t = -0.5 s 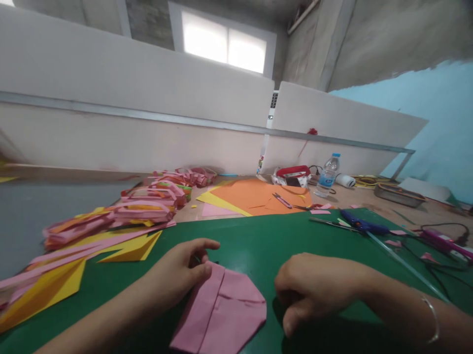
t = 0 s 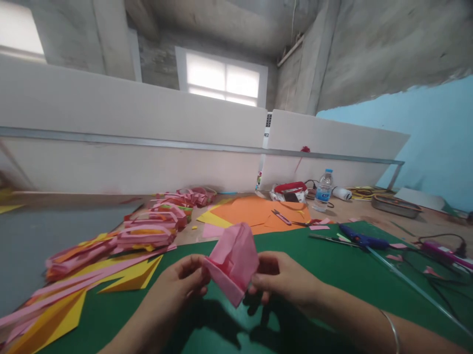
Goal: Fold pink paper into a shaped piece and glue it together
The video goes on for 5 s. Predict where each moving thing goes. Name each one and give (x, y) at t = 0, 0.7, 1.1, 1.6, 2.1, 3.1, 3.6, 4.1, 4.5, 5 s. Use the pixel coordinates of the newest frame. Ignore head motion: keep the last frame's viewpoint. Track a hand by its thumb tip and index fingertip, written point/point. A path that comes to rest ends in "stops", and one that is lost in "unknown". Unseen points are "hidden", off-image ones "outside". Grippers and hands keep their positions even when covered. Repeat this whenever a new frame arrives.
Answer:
folded pink paper piece: (233, 263) (240, 274) (243, 274) (244, 274) (237, 267) (243, 276) (241, 283) (235, 284) (233, 280) (225, 279)
left hand: (216, 267)/(211, 266) (229, 303)/(242, 279) (233, 299)/(239, 292) (234, 302)/(235, 292) (225, 296)/(229, 299) (233, 310)/(243, 311) unknown
right hand: (247, 283)/(243, 276) (253, 293)/(252, 292) (255, 301)/(250, 299) (261, 299)/(258, 298) (263, 320)/(259, 312) (258, 310)/(262, 314) (253, 308)/(253, 315) (255, 312)/(252, 302) (257, 307)/(252, 308) (257, 325)/(251, 317)

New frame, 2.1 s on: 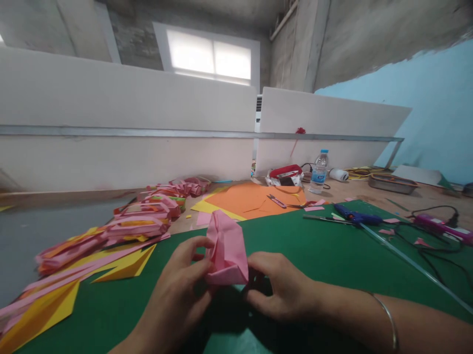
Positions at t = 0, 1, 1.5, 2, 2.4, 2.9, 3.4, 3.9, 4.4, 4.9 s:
folded pink paper piece: (225, 251) (231, 259) (229, 266) (223, 267) (221, 264) (214, 263) (219, 257) (232, 258) (231, 265) (234, 276)
left hand: (213, 279)/(217, 282) (220, 291)/(230, 291) unknown
right hand: (252, 298)/(247, 291) (246, 289)/(249, 292) (241, 288)/(241, 295) (242, 291)/(240, 283) (246, 287)/(241, 288) (246, 302)/(240, 296) (240, 297)/(242, 279) (250, 278)/(245, 270) (242, 288)/(241, 283) (247, 287)/(251, 293)

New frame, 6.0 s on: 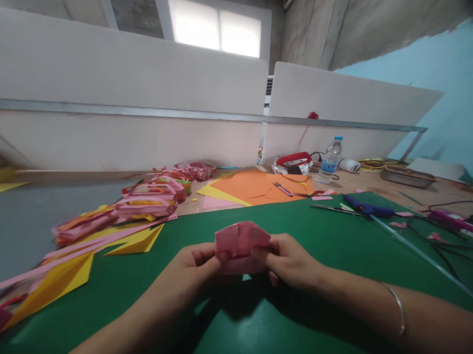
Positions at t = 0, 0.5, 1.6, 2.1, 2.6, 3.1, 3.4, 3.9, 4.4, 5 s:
folded pink paper piece: (242, 249) (240, 252) (245, 275) (243, 276) (244, 272) (244, 271) (245, 261) (246, 257) (251, 260) (248, 266)
left hand: (237, 253)/(244, 250) (242, 261)/(247, 250) (247, 272)/(245, 259) (222, 276)/(214, 270) unknown
right hand: (251, 258)/(254, 268) (253, 266)/(245, 270) (262, 281)/(259, 282) (258, 285)/(257, 280) (260, 286)/(262, 284) (260, 283)/(263, 282) (260, 280)/(266, 279) (267, 270)/(270, 272) (264, 276)/(271, 275) (259, 279)/(267, 281)

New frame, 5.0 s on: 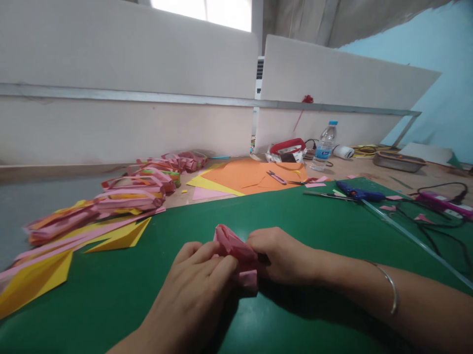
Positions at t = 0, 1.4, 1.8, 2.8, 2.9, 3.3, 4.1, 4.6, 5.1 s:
folded pink paper piece: (239, 256) (230, 243) (230, 242) (231, 243) (231, 242) (225, 237) (225, 232) (227, 230) (226, 226)
left hand: (238, 275)/(237, 282) (242, 274)/(243, 280) (228, 258)/(224, 225) (235, 256)/(236, 248) (233, 253)/(234, 245) (231, 247)/(229, 250) (234, 248)/(232, 255) (235, 257)/(233, 253) (232, 254)/(230, 254)
right hand: (249, 268)/(258, 270) (245, 270)/(254, 277) (249, 253)/(265, 260) (244, 256)/(248, 260) (245, 250)/(250, 256) (240, 258)/(241, 258) (237, 249)/(243, 259) (238, 244)/(246, 254) (241, 258)/(239, 255)

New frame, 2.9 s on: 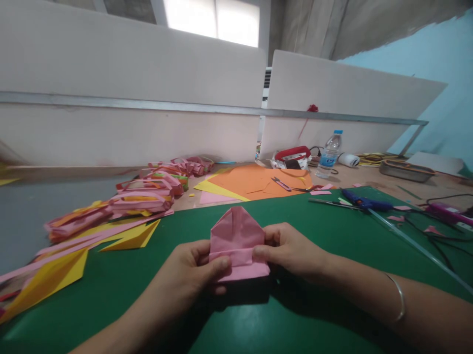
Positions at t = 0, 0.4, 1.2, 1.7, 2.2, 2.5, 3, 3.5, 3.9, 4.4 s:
folded pink paper piece: (238, 246) (233, 241) (232, 236) (234, 234) (233, 231) (235, 232) (237, 234) (238, 231) (235, 235) (234, 250)
left hand: (240, 257)/(241, 250) (239, 251)/(236, 254) (241, 252)/(238, 260) (242, 261)/(240, 257) (239, 258)/(237, 258) (241, 255)/(239, 264) (241, 259)/(240, 265) (240, 253)/(241, 246) (234, 239)/(244, 251) (242, 256)/(241, 248)
right hand: (252, 255)/(256, 261) (246, 262)/(247, 263) (244, 254)/(250, 264) (245, 249)/(252, 259) (247, 262)/(245, 259) (248, 262)/(246, 263) (245, 263)/(250, 266) (254, 224)/(251, 251) (247, 230)/(253, 254) (249, 254)/(249, 261)

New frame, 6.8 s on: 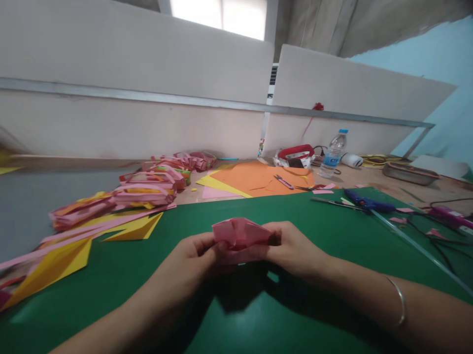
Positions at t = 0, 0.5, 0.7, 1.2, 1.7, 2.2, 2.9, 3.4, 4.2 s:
folded pink paper piece: (241, 241) (244, 250) (242, 244) (246, 257) (245, 258) (241, 235) (241, 240) (242, 239) (245, 255)
left hand: (237, 237)/(241, 234) (240, 242)/(245, 240) (241, 243)/(244, 236) (239, 254)/(243, 243) (235, 247)/(242, 248) (239, 253)/(241, 242) (234, 271)/(246, 243) (235, 270)/(246, 253) (240, 254)/(246, 248)
right hand: (247, 257)/(244, 255) (254, 248)/(251, 252) (255, 253)/(244, 248) (262, 253)/(249, 243) (265, 253)/(249, 248) (256, 237)/(254, 251) (252, 267)/(248, 253) (251, 261)/(247, 254) (256, 248)/(253, 254)

